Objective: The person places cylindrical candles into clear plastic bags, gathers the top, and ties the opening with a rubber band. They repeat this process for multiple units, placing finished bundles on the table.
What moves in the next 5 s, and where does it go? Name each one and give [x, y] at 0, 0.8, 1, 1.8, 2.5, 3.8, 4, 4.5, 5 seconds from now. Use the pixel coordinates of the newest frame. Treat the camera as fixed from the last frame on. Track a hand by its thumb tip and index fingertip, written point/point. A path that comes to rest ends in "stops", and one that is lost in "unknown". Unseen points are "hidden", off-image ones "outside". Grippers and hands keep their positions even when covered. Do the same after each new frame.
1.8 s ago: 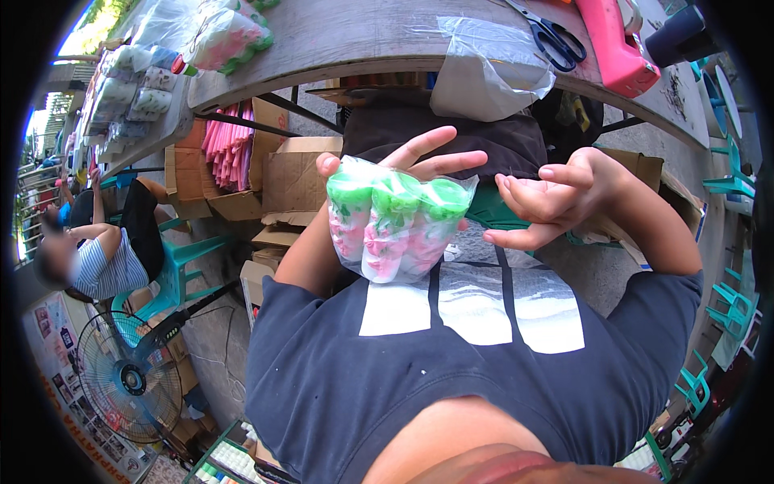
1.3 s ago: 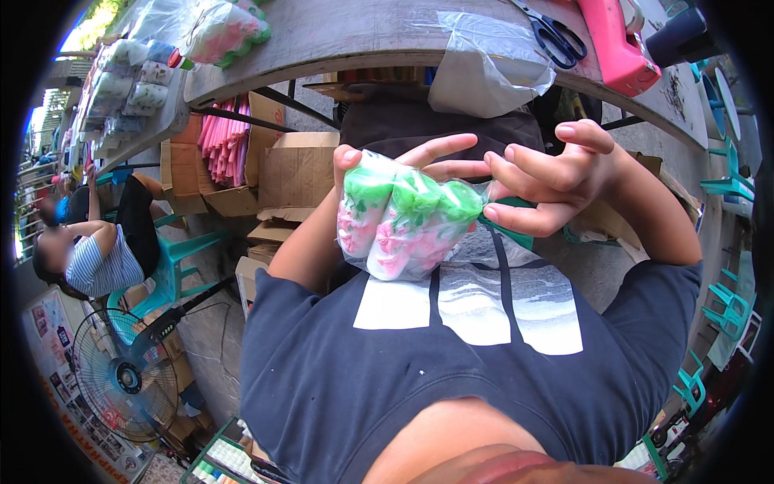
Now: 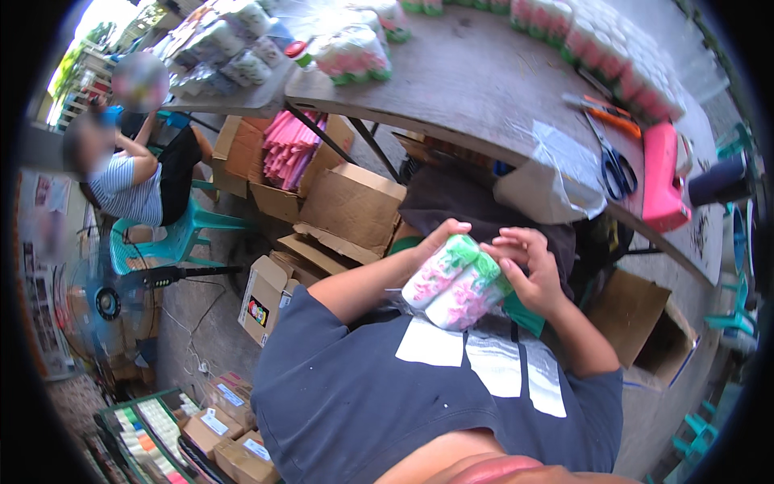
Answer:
clear bag of pink and green floral candles: [455, 284] [456, 235] [464, 239] [453, 236] [472, 238] [455, 227] [455, 240] [447, 258] [456, 218]
left hand: [463, 224]/[495, 255] [426, 206]/[470, 213] [441, 208]/[487, 228] [435, 206]/[472, 204] [443, 208]/[474, 206] [452, 232]/[458, 184] [464, 252]/[471, 198] [464, 230]/[457, 221] [476, 224]/[466, 200]
right hand: [502, 264]/[503, 231] [460, 282]/[458, 258] [482, 266]/[491, 248] [470, 261]/[515, 201] [478, 258]/[509, 224] [473, 238]/[508, 186] [473, 245]/[505, 199] [463, 248]/[485, 210] [460, 237]/[468, 186]

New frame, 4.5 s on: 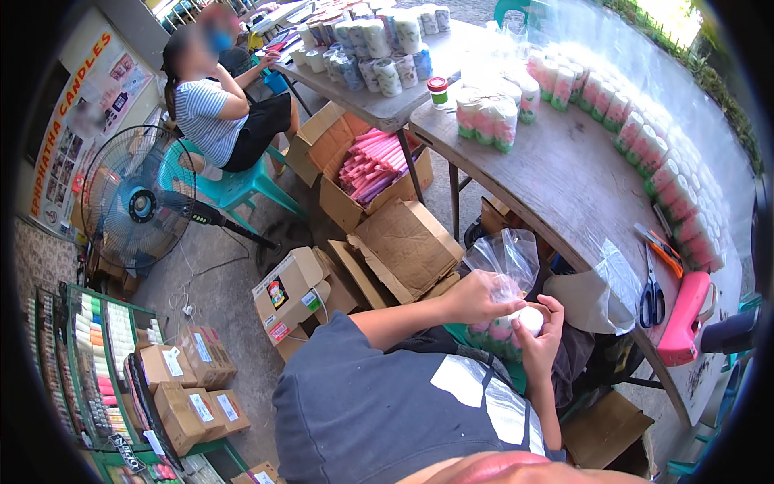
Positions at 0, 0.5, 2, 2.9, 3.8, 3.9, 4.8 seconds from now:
clear bag of pink and green floral candles: [502, 324] [529, 295] [488, 117] stops
clear bag of pink and green floral candles: [643, 142] [643, 142] [641, 145] [592, 184] [582, 201] [586, 202] [597, 215]
left hand: [520, 307]/[514, 297] [535, 306]/[533, 283] [474, 262]/[473, 246] [572, 179]/[559, 135] [585, 174]/[583, 145] [591, 168]/[591, 169] [619, 217]/[616, 184]
right hand: [510, 322]/[540, 297] [515, 312]/[538, 272] [664, 116]/[693, 125] [631, 122]/[643, 130] [616, 182]/[615, 174] [627, 171]/[622, 167] [609, 166]/[617, 164]

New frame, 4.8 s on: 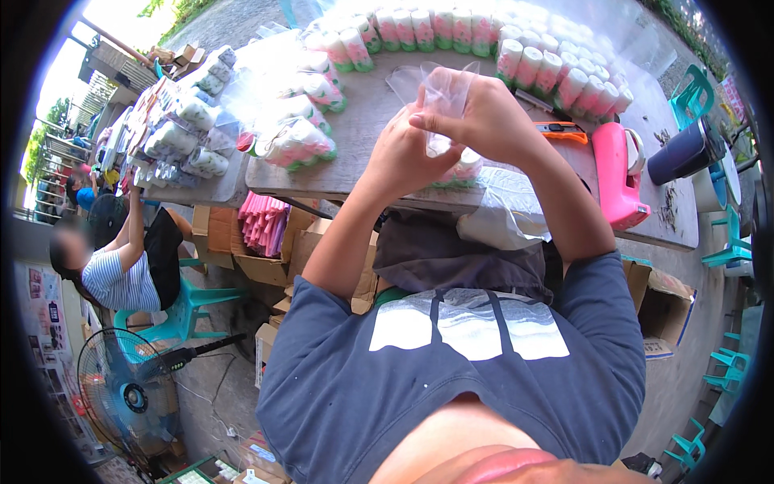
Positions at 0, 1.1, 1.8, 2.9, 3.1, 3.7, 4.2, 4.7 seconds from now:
thin gold tie: hidden [526, 224] [459, 120] [439, 101] [435, 103] [437, 139] [445, 138] [437, 145]
left hand: [468, 153]/[448, 120] [457, 121]/[452, 118] [467, 121]/[451, 78] [447, 134]/[450, 89] [433, 119]/[436, 90] [446, 149]/[450, 137] [451, 151]/[455, 140] [435, 153]/[418, 132]
right hand: [415, 124]/[430, 107] [541, 243]/[531, 243] [453, 119]/[448, 110] [450, 133]/[458, 131] [458, 119]/[465, 123] [456, 122]/[487, 109] [472, 129]/[477, 130] [456, 160]/[457, 141]

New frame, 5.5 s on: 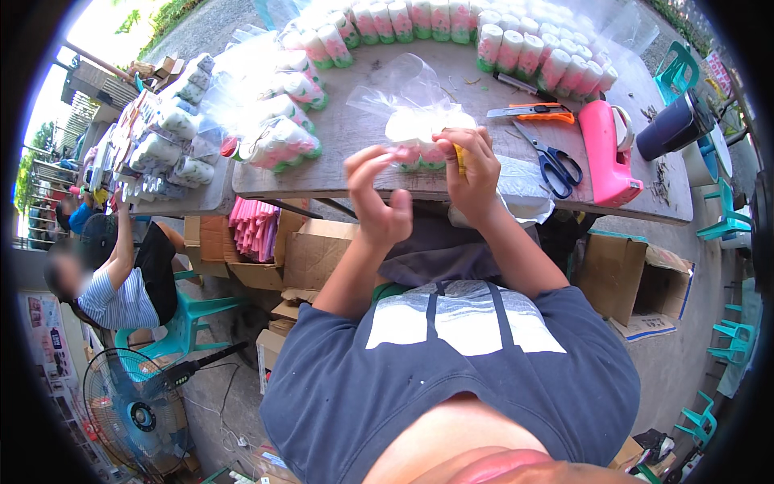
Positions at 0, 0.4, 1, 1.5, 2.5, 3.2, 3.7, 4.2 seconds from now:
thin gold tie: [458, 151] [453, 138] [463, 140] [443, 132] [441, 133] [445, 134] [445, 129] [448, 127]
left hand: [402, 177]/[402, 149] [420, 146]/[430, 135] [433, 138]/[432, 125] [432, 138]/[427, 129] [430, 139]/[424, 137] [408, 131]/[408, 131] [449, 144]/[411, 114] [437, 132]/[420, 126]
right hand: [437, 145]/[437, 140] [451, 143]/[443, 136] [454, 150]/[450, 139] [452, 143]/[447, 134] [455, 137]/[472, 148] [478, 128]/[485, 133] [471, 135]/[491, 159] [458, 135]/[477, 142]

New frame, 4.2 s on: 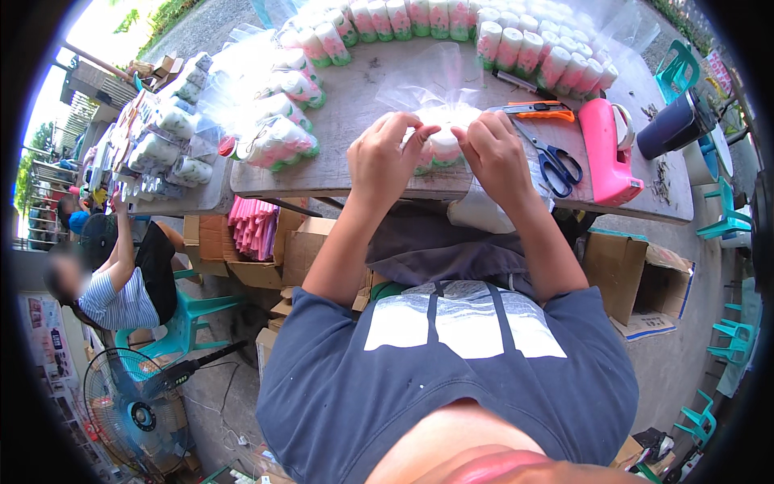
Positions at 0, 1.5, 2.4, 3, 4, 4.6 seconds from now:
left hand: [433, 131]/[416, 125] [441, 136]/[437, 131] [451, 155]/[434, 121] [427, 121]/[443, 114] [439, 132]/[431, 125] [443, 130]/[442, 124]
right hand: [455, 134]/[475, 140] [458, 134]/[454, 123] [452, 130]/[455, 120] [460, 140]/[454, 122] [455, 131]/[451, 122] [456, 125]/[455, 115]

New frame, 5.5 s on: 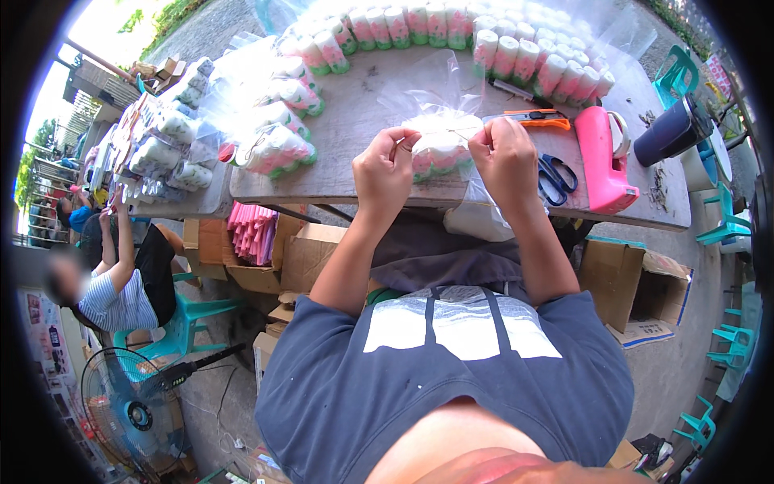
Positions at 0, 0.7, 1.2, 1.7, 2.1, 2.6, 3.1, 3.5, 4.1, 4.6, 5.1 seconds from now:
thin gold tie: [444, 133] [445, 130] [443, 129] [453, 124] [445, 137] [445, 129] [454, 112] [448, 128] [441, 126] [439, 132] [439, 139]
left hand: [414, 134]/[410, 134] [430, 145]/[423, 132] [433, 141]/[424, 136] [431, 146]/[427, 140] [436, 144]/[438, 145] [438, 137]/[436, 131] [439, 127]/[428, 122] [440, 130]/[433, 127] [433, 129]/[428, 122] [439, 144]/[428, 124] [439, 148]/[433, 144]
right hand: [476, 134]/[488, 141] [467, 138]/[470, 123] [456, 132]/[460, 128] [464, 117]/[463, 123] [454, 147]/[451, 138] [448, 144]/[444, 132] [454, 131]/[450, 116] [488, 148]/[481, 135] [449, 136]/[445, 125] [446, 139]/[464, 124] [449, 144]/[466, 131]

